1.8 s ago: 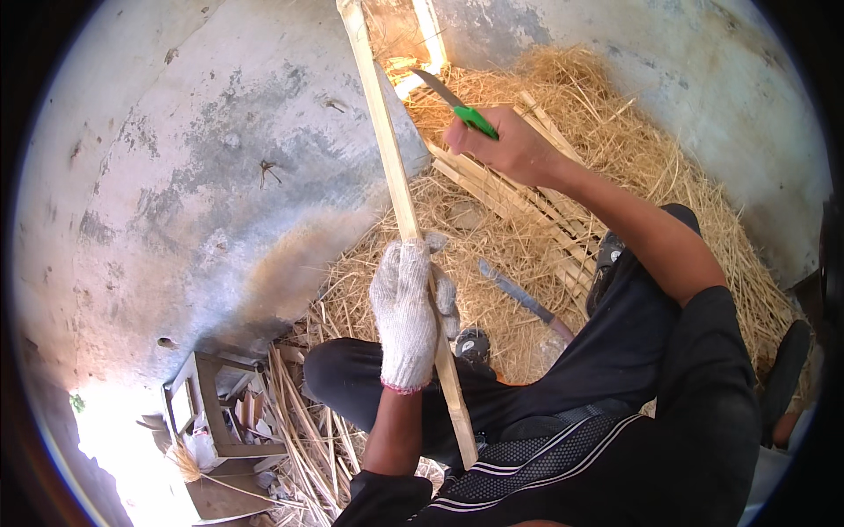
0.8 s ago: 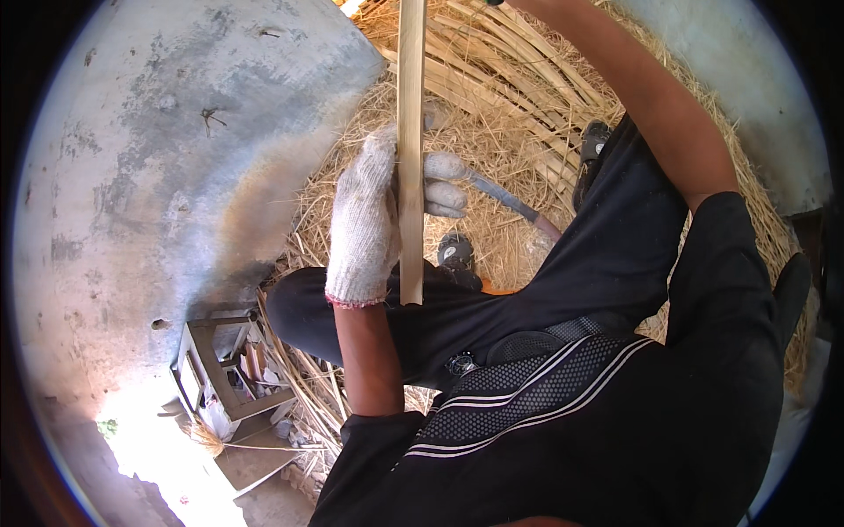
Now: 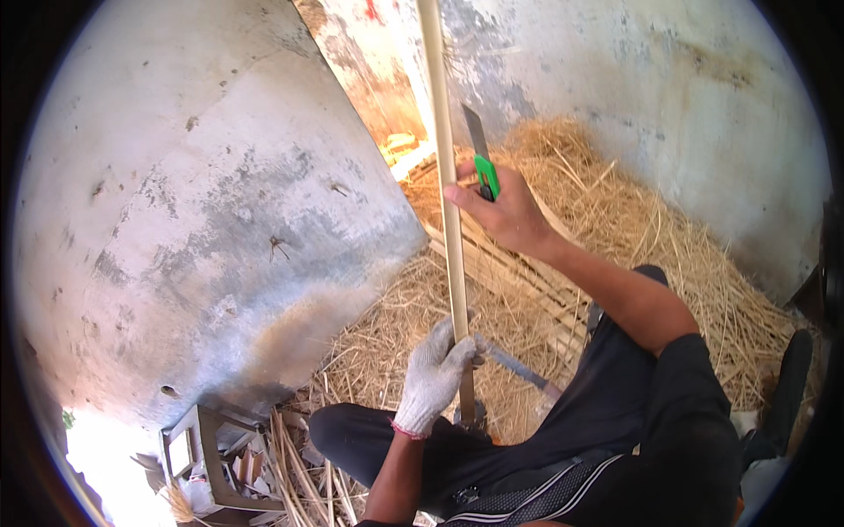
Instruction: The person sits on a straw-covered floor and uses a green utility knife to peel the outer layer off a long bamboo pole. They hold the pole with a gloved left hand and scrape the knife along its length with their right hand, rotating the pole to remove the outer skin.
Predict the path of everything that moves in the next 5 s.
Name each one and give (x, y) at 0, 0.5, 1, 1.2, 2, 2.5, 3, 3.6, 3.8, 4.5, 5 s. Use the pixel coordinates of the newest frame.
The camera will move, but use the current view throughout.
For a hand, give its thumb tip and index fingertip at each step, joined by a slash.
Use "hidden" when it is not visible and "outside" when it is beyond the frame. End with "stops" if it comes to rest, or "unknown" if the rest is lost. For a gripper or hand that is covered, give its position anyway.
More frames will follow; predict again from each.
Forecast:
long bamboo strip: (448, 191) (383, 158) (424, 210) (439, 213) (458, 261) (474, 237) (461, 264) (459, 284) (465, 293) (481, 308) (446, 294)
green utility knife: (485, 171) (453, 149) (442, 232) (458, 229) (565, 156) (504, 246) (493, 286) (492, 273) (486, 285) (517, 212) (478, 332)
left hand: (468, 342)/(464, 318) (393, 227)/(414, 248) (405, 239)/(438, 265) (428, 237)/(454, 262) (444, 290)/(476, 312) (454, 269)/(493, 277) (446, 285)/(479, 297) (437, 345)/(491, 337) (467, 336)/(489, 330) (476, 390)/(494, 400) (430, 338)/(468, 348)
right hand: (449, 190)/(454, 190) (436, 180)/(439, 153) (458, 238)/(448, 217) (477, 233)/(471, 217) (567, 169)/(565, 166) (509, 259)/(502, 241) (492, 294)/(504, 281) (489, 288)/(486, 271) (475, 302)/(479, 287) (498, 254)/(505, 249) (485, 344)/(495, 322)

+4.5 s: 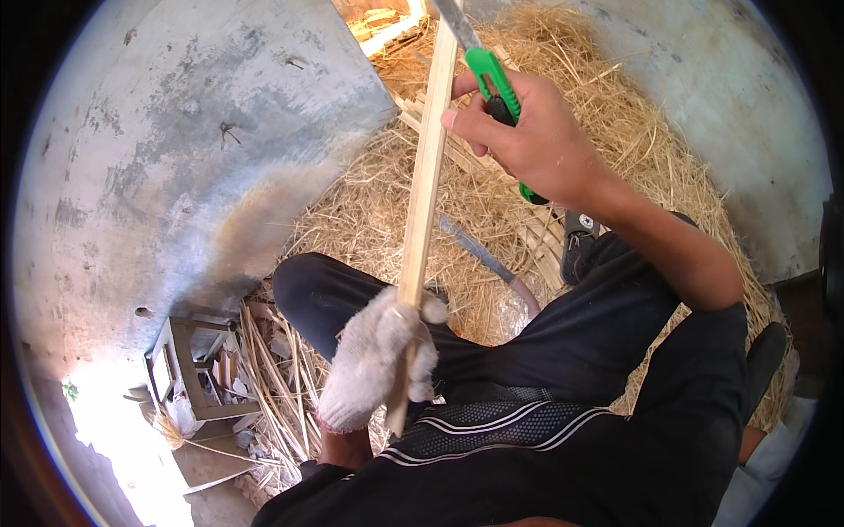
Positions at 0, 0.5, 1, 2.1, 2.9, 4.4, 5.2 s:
long bamboo strip: (425, 191) (381, 170) (377, 179) (377, 167) (399, 147) (394, 186) (374, 191)
green utility knife: (485, 71) (424, 221) (418, 230) (401, 155) (442, 178) (426, 84) (403, 197)
left hand: (410, 300)/(439, 309) (358, 227)/(408, 241) (392, 252)/(404, 236) (406, 251)/(411, 226) (414, 272)/(406, 263) (411, 296)/(391, 295) (418, 277)/(396, 273)
right hand: (452, 121)/(465, 118) (432, 237)/(445, 210) (433, 244)/(437, 226) (425, 138)/(436, 136) (448, 174)/(457, 161) (427, 100)/(437, 93) (430, 185)/(423, 178)

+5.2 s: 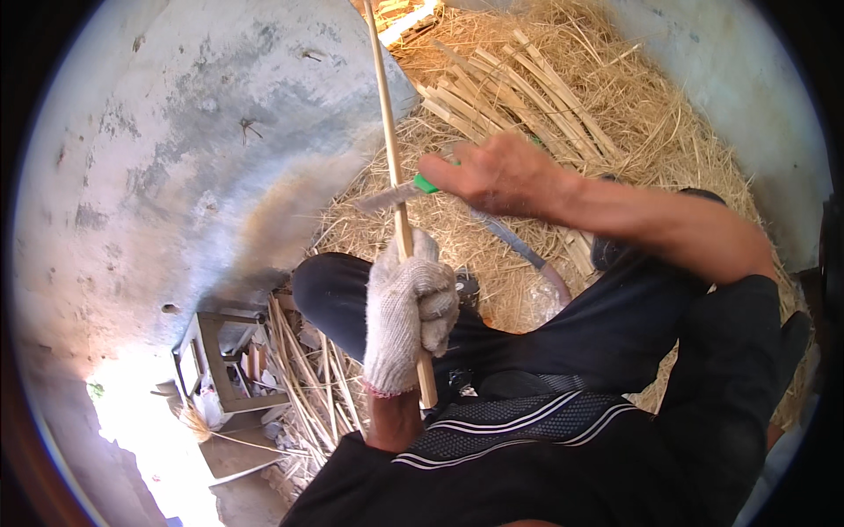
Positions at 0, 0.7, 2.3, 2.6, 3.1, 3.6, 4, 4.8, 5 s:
long bamboo strip: (396, 178) (429, 181) (424, 152) (399, 152) (393, 131) (371, 140) (401, 132) (380, 127) (404, 149)
green utility knife: (426, 183) (468, 105) (440, 214) (421, 184) (435, 119) (441, 200) (439, 158) (419, 171) (447, 87)
left hand: (445, 264)/(423, 260) (468, 285)/(466, 268) (418, 229)/(431, 283) (419, 207)/(422, 208) (400, 217)/(420, 211) (397, 233)/(402, 253) (441, 231)/(432, 211) (414, 209)/(412, 212) (434, 227)/(420, 198)
right hand: (453, 170)/(446, 164) (441, 98)/(449, 142) (459, 214)/(468, 199) (443, 171)/(451, 165) (424, 142)/(445, 129) (441, 233)/(454, 195) (427, 183)/(460, 162) (418, 195)/(450, 165) (426, 152)/(457, 143)

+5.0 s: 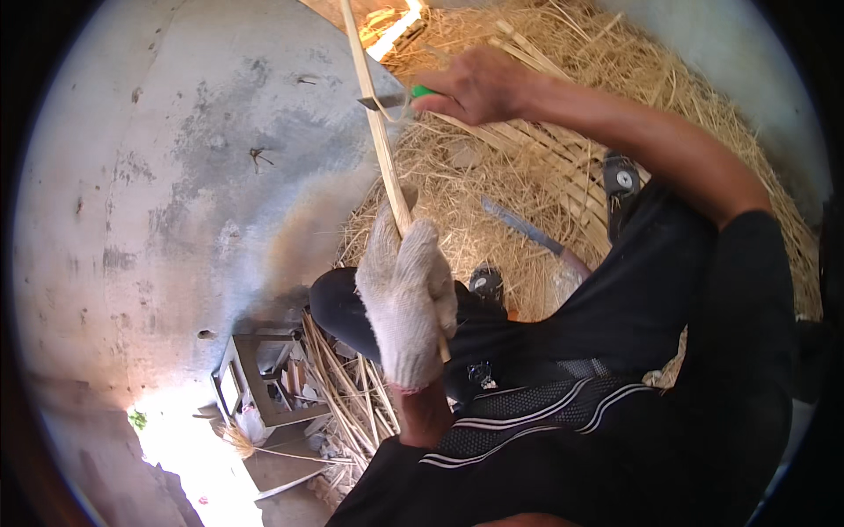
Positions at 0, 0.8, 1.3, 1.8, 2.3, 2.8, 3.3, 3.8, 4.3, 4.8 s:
long bamboo strip: (385, 158) (367, 160) (393, 122) (371, 143) (383, 125) (375, 123) (375, 135) (386, 139) (472, 131) (412, 133)
green utility knife: (421, 91) (413, 187) (418, 50) (429, 189) (419, 161) (417, 145) (418, 160) (428, 171) (435, 181) (443, 193)
left hand: (421, 227)/(411, 201) (396, 228)/(399, 235) (445, 202)/(417, 172) (412, 217)/(416, 231) (426, 204)/(426, 205) (417, 206)/(423, 199) (416, 227)/(404, 200) (426, 243)/(417, 214) (494, 300)/(483, 261) (460, 267)/(428, 231)
right hand: (411, 156)/(443, 143) (406, 205)/(436, 182) (419, 58)/(457, 87) (422, 219)/(456, 186) (407, 188)/(442, 166) (407, 171)/(448, 152) (414, 182)/(455, 170) (417, 177)/(453, 154) outside/(525, 11) (439, 225)/(476, 190)

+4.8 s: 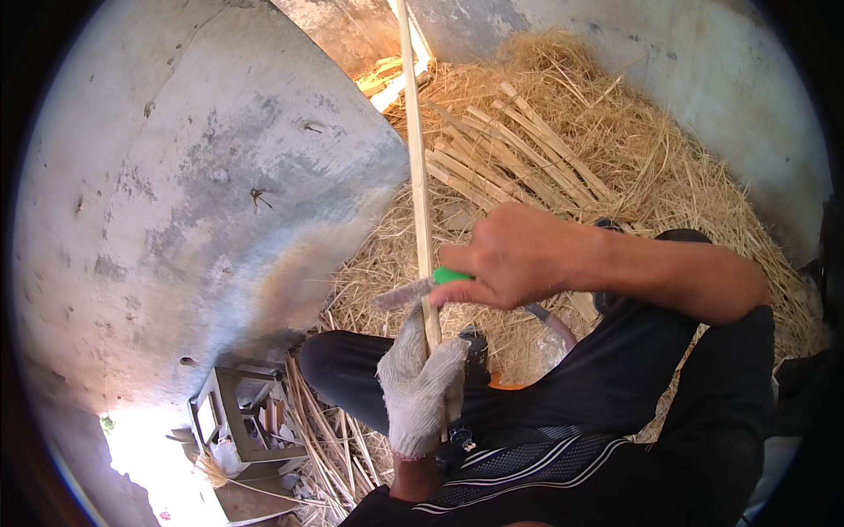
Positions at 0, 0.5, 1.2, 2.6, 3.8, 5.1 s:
long bamboo strip: (421, 211) (391, 203) (435, 202) (399, 224) (373, 240) (377, 237)
green utility knife: (446, 275) (456, 177) (470, 149) (435, 238) (445, 265) (425, 283)
left hand: (455, 341)/(427, 303) (463, 338)/(418, 303) (484, 333)/(436, 294) (441, 329)/(417, 296) (419, 328)/(408, 309) (419, 315)/(421, 307)
right hand: (440, 306)/(476, 272) (418, 230)/(458, 207) (445, 179)/(467, 187) (442, 219)/(460, 209) (436, 266)/(464, 261) (427, 310)/(430, 283)

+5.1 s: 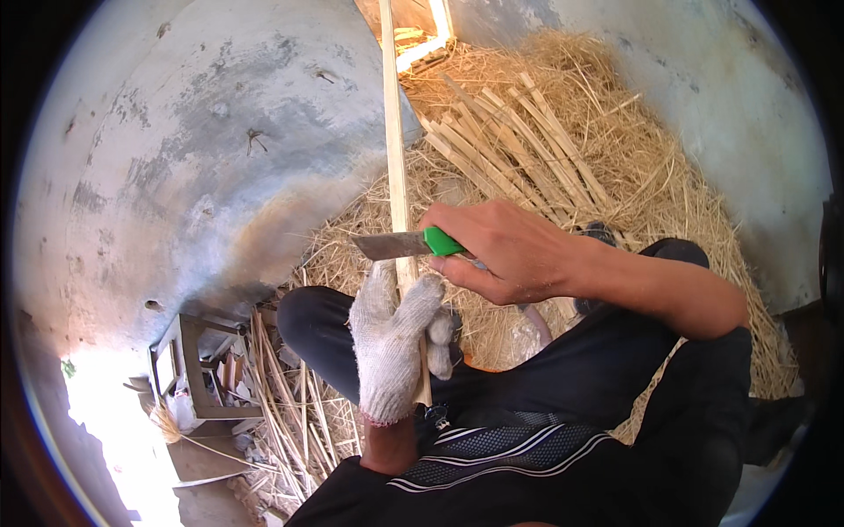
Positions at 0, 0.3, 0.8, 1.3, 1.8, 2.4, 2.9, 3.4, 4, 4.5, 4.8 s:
long bamboo strip: (397, 184) (400, 193) (398, 197) (422, 192) (405, 207) (407, 207) (415, 213) (415, 207) (384, 197) (474, 221) (415, 185)
green utility knife: (440, 241) (443, 261) (441, 199) (454, 132) (447, 258) (461, 157) (444, 169) (437, 274) (413, 243) (476, 93) (499, 110)
left hand: (430, 274)/(429, 267) (437, 291)/(433, 289) (448, 287)/(429, 269) (470, 297)/(448, 281) (431, 299)/(420, 284) (439, 321)/(424, 288) (448, 328)/(433, 310) (435, 331)/(426, 308) (423, 320)/(410, 300) (465, 402)/(453, 381) (450, 358)/(441, 338)
right hand: (438, 270)/(445, 242) (442, 279)/(460, 247) (432, 218)/(463, 205) (454, 139)/(483, 136) (443, 270)/(472, 252) (457, 170)/(486, 176) (445, 173)/(474, 178) (438, 273)/(465, 260) (430, 238)/(449, 229) (479, 105)/(499, 119) (463, 113)/(468, 153)

